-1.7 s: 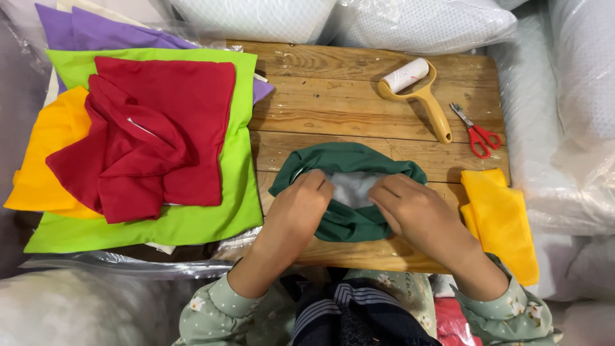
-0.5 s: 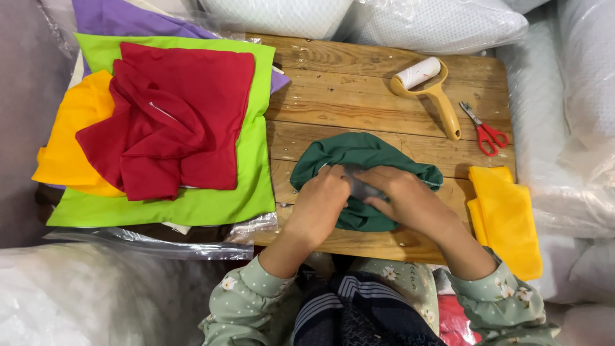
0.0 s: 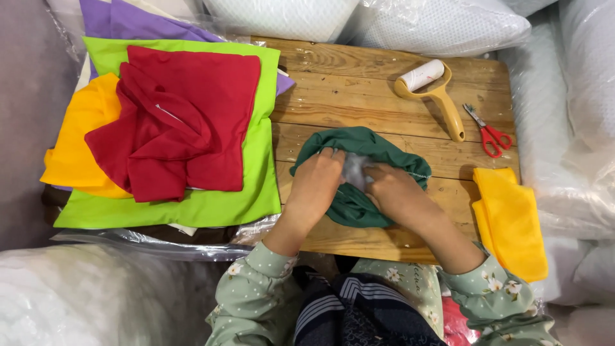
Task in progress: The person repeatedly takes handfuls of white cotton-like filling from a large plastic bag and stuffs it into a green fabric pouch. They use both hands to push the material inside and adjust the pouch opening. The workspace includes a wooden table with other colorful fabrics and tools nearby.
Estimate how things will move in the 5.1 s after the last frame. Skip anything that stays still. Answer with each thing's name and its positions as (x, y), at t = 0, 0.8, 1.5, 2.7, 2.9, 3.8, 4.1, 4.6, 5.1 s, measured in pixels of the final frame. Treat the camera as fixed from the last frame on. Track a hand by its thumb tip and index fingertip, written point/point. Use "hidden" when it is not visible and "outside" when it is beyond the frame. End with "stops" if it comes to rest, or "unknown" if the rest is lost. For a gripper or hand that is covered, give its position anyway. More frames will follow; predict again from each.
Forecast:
large handful of white filling: hidden hidden outside (340, 187) (378, 157) (359, 153) (321, 155) (344, 170) (350, 167)
left hand: (339, 181)/(339, 154) outside outside (346, 237)/(309, 185) (391, 206)/(395, 106) (366, 149)/(361, 148) (338, 155)/(335, 145) (354, 162)/(367, 150) (369, 170)/(374, 146)
right hand: (365, 190)/(364, 185) (204, 309)/(179, 303) (27, 335)/outside (362, 187)/(369, 183) (380, 171)/(383, 162) (404, 148)/(403, 149) (435, 167)/(434, 153) (378, 178)/(376, 161) (372, 163)/(372, 147)

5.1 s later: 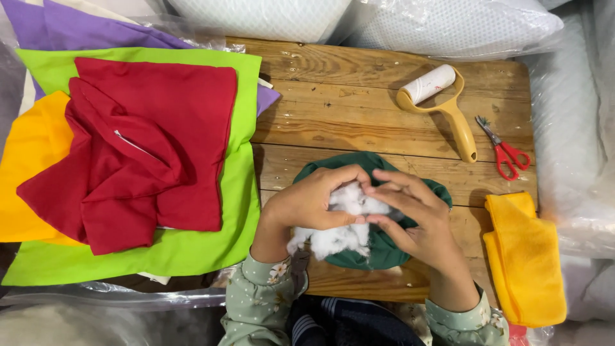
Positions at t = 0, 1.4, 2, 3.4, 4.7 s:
large handful of white filling: (341, 217) (318, 204) (315, 209) (376, 193) (361, 199)
left hand: (364, 221)/(371, 191) (335, 178)/(336, 181) (334, 183)/(335, 180) (375, 205)/(379, 174) (366, 215)/(367, 190)
right hand: (367, 212)/(368, 195) (365, 193)/(358, 193) (344, 214)/(355, 199) (391, 201)/(416, 155) (374, 206)/(384, 184)

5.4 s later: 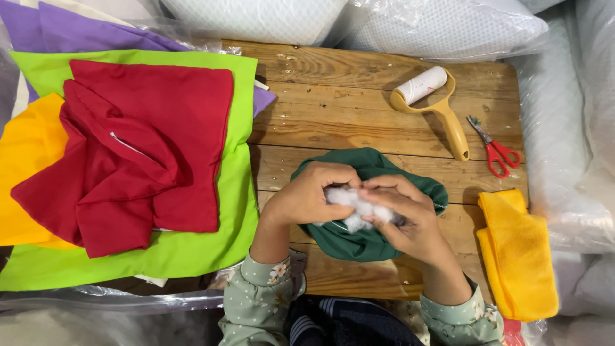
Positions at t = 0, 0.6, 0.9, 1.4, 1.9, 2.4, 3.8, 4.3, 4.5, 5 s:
dark green fabric pouch: (365, 203) (365, 203) (365, 203) (360, 211) (368, 201) (402, 173) (385, 161) stops
large handful of white filling: (357, 205) (275, 169) (337, 233) (355, 281) (353, 255) (392, 142) (418, 151) (387, 127) (344, 127) (357, 153)
left hand: (353, 206)/(354, 200) (283, 170)/(280, 144) (329, 236)/(349, 237) (343, 288)/(343, 289) (341, 263)/(354, 251) (392, 159)/(394, 127) (393, 150)/(403, 143) (332, 131)/(343, 130) (324, 125)/(332, 107) (331, 137)/(341, 157)
right hand: (364, 214)/(362, 191) (417, 184)/(415, 185) (397, 201)/(401, 185) (353, 230)/(338, 229) (370, 221)/(350, 218) (408, 157)/(395, 143) (431, 150)/(426, 123) (478, 137)/(470, 123) (419, 164)/(434, 146) (380, 151)/(380, 143)

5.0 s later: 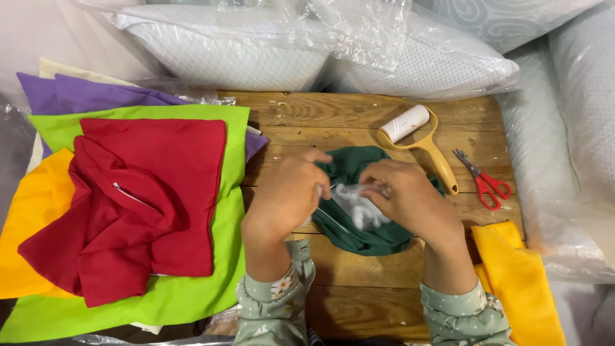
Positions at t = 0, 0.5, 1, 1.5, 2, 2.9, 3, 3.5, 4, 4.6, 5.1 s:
dark green fabric pouch: (367, 201) (369, 198) (357, 194) (359, 190) (367, 199) (369, 210) (369, 210) (369, 210) (369, 210) (368, 205) (372, 202)
large handful of white filling: (341, 195) (339, 190) (327, 178) (337, 170) (349, 168) (378, 163) (385, 165) (386, 176) (378, 173) (375, 189) hidden
left hand: (314, 183)/(325, 201) (333, 179)/(335, 185) (324, 175)/(325, 181) (329, 174)/(331, 168) (313, 168)/(313, 162) (374, 187)/(381, 139) (362, 178)/(362, 182) (372, 178)/(380, 164) (322, 170)/(329, 169) (349, 195)/(348, 169) (342, 184)/(339, 161)
right hand: (364, 192)/(363, 185) (352, 198)/(348, 204) (335, 213)/(335, 212) (354, 196)/(350, 195) (376, 203)/(380, 207) (421, 173)/(411, 161) (409, 177)/(416, 150) (384, 188)/(385, 151) (432, 175)/(416, 168) (398, 205)/(384, 172) (381, 195)/(369, 196)

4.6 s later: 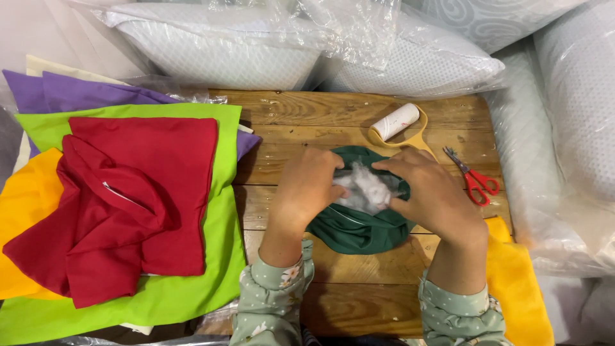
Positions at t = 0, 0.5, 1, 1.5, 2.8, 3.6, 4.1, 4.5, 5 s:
dark green fabric pouch: (360, 201) (365, 198) (359, 202) (366, 187) (361, 196) (359, 203) (366, 200) (357, 207) (357, 207)
left hand: (342, 191)/(341, 165) (335, 181)/(332, 158) (338, 179)/(331, 157) (346, 156)/(350, 149) (346, 188)/(350, 184) (356, 221)/(339, 224) (363, 236)/(358, 229) outside/(249, 343) outside
right hand: (390, 201)/(376, 168) (374, 191)/(361, 193) (379, 175)/(366, 159) (357, 194)/(352, 188) (377, 208)/(366, 177) (372, 231)/(370, 229) (375, 242)/(370, 230) (317, 291)/(312, 282) outside

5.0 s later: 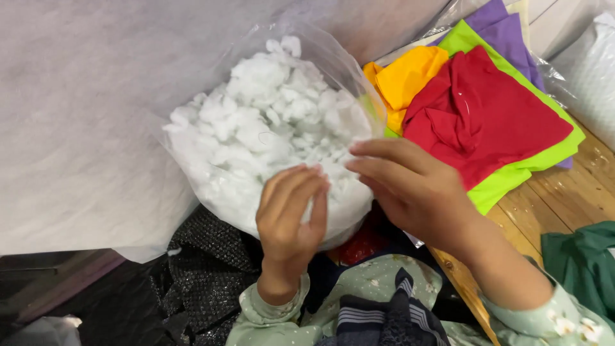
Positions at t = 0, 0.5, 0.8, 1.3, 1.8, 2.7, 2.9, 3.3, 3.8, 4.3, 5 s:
small tuft of white filling: hidden (319, 180) (362, 162) (583, 242) outside outside outside outside outside outside outside
left hand: (325, 184)/(324, 180) (316, 187)/(299, 133) (355, 187)/(340, 149) (592, 296)/outside outside outside outside outside outside outside outside
right hand: (365, 177)/(351, 166) (330, 182)/(321, 177) (375, 167)/(363, 158) (565, 263)/(558, 264) outside outside outside outside outside outside outside

